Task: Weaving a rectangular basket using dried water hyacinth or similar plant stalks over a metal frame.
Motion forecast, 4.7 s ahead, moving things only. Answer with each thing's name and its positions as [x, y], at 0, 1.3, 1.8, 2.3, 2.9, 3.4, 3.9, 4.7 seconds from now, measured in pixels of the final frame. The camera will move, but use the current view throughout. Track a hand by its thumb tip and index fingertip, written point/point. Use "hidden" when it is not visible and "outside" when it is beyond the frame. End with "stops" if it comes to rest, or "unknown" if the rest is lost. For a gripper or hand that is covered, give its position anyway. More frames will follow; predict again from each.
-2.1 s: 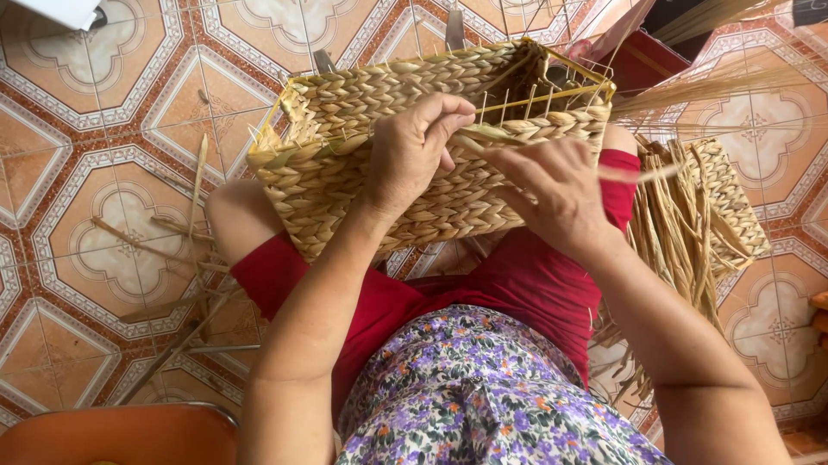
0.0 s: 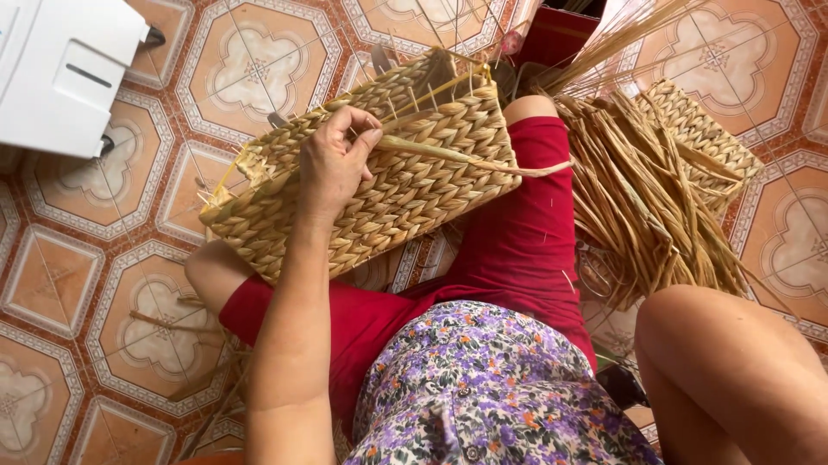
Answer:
rectangular woven basket: [362, 174] [357, 176] [382, 170] [374, 180] [331, 192] [315, 192] stops
long dried hyacinth stalk: hidden hidden hidden hidden [519, 233] [517, 136] [497, 119] [479, 137]
short dried hyacinth stalk: [472, 159] [467, 163] [476, 164] [472, 183] [439, 181] [414, 175] [410, 177] [376, 181]
left hand: [377, 129]/[376, 130] [374, 134]/[373, 136] [375, 130]/[376, 132] [366, 152]/[364, 149] [460, 250]/[454, 218] [349, 168]/[343, 156] [360, 168]/[350, 166] [354, 163]/[347, 164]

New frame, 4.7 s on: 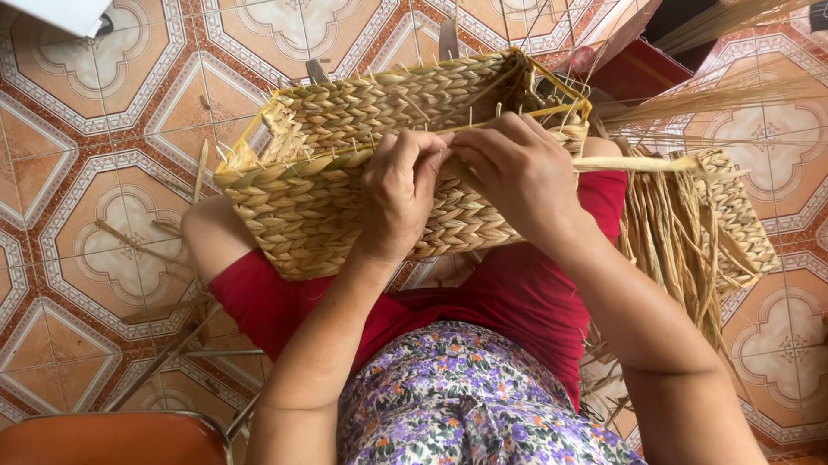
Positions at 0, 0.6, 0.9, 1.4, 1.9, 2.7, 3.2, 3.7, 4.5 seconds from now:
long dried hyacinth stalk: [595, 163] [623, 161] [599, 156] [608, 190] [543, 208] [652, 171] [674, 116] [673, 162] [556, 138]
short dried hyacinth stalk: [466, 173] [492, 158] [498, 163] [508, 172] [528, 128] [627, 134] [644, 147] [535, 183] hidden
left hand: [445, 146]/[440, 145] [464, 141]/[462, 138] [460, 131]/[465, 130] [460, 135]/[459, 138] [482, 131]/[476, 130] [486, 135]/[474, 112] [493, 137]/[487, 131] [497, 131]/[495, 134] [539, 148]/[536, 140]
right hand: [449, 159]/[464, 140] [504, 137]/[513, 136] [474, 149]/[485, 153] [488, 131]/[488, 105] [542, 138]/[555, 111] [514, 160]/[513, 143] [520, 127]/[524, 98] [539, 153]/[555, 119] [554, 139]/[563, 137]

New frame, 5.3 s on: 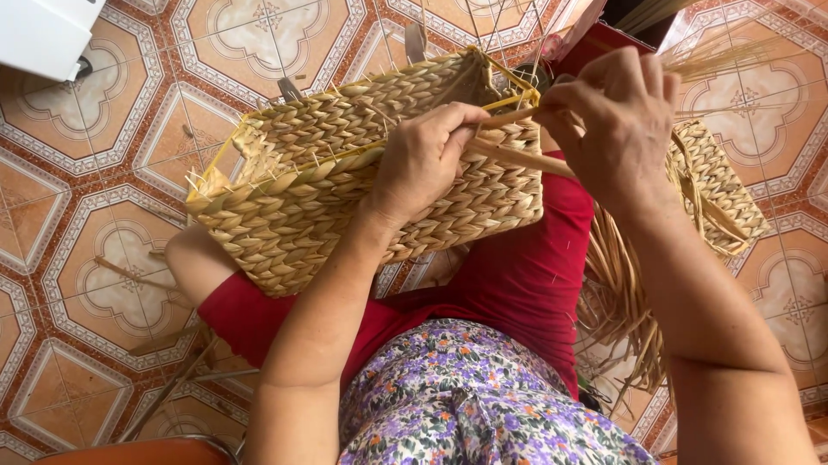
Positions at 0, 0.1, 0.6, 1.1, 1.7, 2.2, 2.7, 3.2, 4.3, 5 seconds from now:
long dried hyacinth stalk: [550, 164] [530, 160] [524, 148] [518, 166] [646, 90] [645, 201] [649, 65] [555, 119] [625, 142] [542, 130]
short dried hyacinth stalk: [517, 116] [517, 127] [536, 136] [543, 124] [512, 152] [513, 173] [514, 193] [525, 193] [563, 56] [524, 116]
left hand: [478, 127]/[481, 123] [483, 140]/[491, 125] [481, 136]/[487, 125] [474, 126]/[468, 106] [481, 138]/[478, 132] [485, 151]/[480, 144] [493, 115]/[486, 119] [502, 129]/[501, 121] [504, 102]/[495, 107] [492, 105]/[489, 103]
right hand: [534, 117]/[552, 102] [514, 131]/[543, 120] [551, 152]/[561, 152] [524, 176]/[535, 161] [527, 141]/[525, 135] [493, 136]/[491, 132] [512, 135]/[505, 126] [563, 118]/[572, 113] [510, 121]/[524, 119] [538, 119]/[567, 107]

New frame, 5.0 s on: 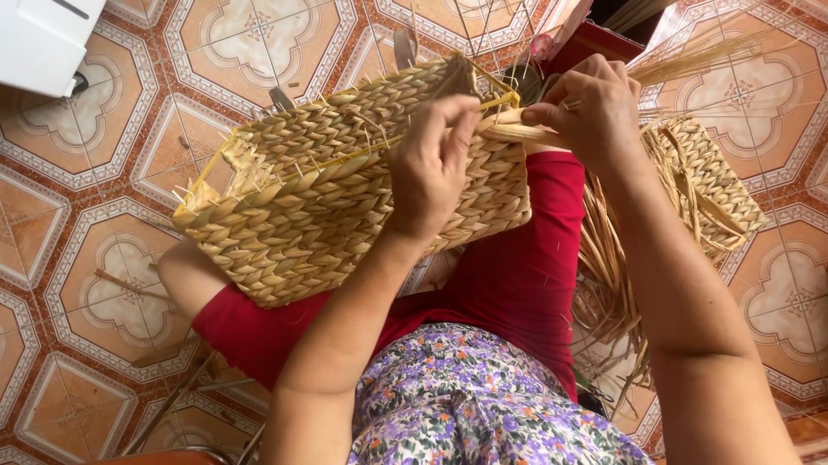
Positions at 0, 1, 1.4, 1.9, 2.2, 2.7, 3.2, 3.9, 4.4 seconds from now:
long dried hyacinth stalk: [530, 132] [544, 116] [523, 44] [521, 57] [522, 53] [511, 102] [526, 103] [560, 111] [595, 122]
short dried hyacinth stalk: [511, 119] [535, 138] [520, 143] [518, 141] [509, 130] [570, 197] [479, 121] stops
left hand: [478, 110]/[475, 108] [507, 155]/[503, 143] [503, 158]/[501, 147] [506, 147]/[497, 132] [494, 140]/[487, 134] [505, 142]/[485, 133] [467, 113]/[462, 90] [451, 83]/[463, 66] [480, 78]/[484, 49]
right hand: [526, 121]/[554, 109] [548, 79]/[548, 71] [512, 137]/[506, 118] [517, 104]/[506, 88] [501, 99]/[495, 79] [530, 95]/[536, 86] [542, 103]/[524, 96] [573, 123]/[563, 126] [649, 121]/[647, 116]

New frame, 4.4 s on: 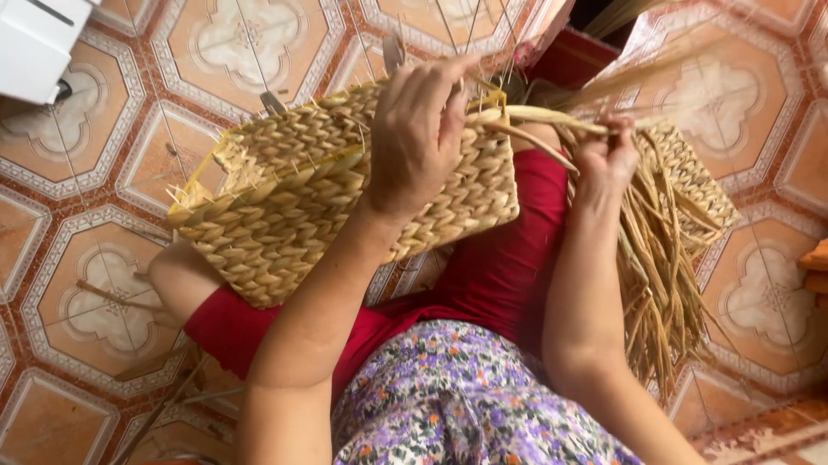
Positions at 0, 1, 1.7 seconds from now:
rectangular woven basket: [347, 185] [342, 184] [424, 190]
long dried hyacinth stalk: [582, 124] [524, 110] [528, 358]
short dried hyacinth stalk: [481, 118] hidden [352, 216]
left hand: [470, 82]/[474, 53] [495, 77]/[504, 53] [295, 234]/[289, 226]
right hand: [634, 123]/[632, 118] [537, 81]/[537, 65] [522, 242]/[557, 200]

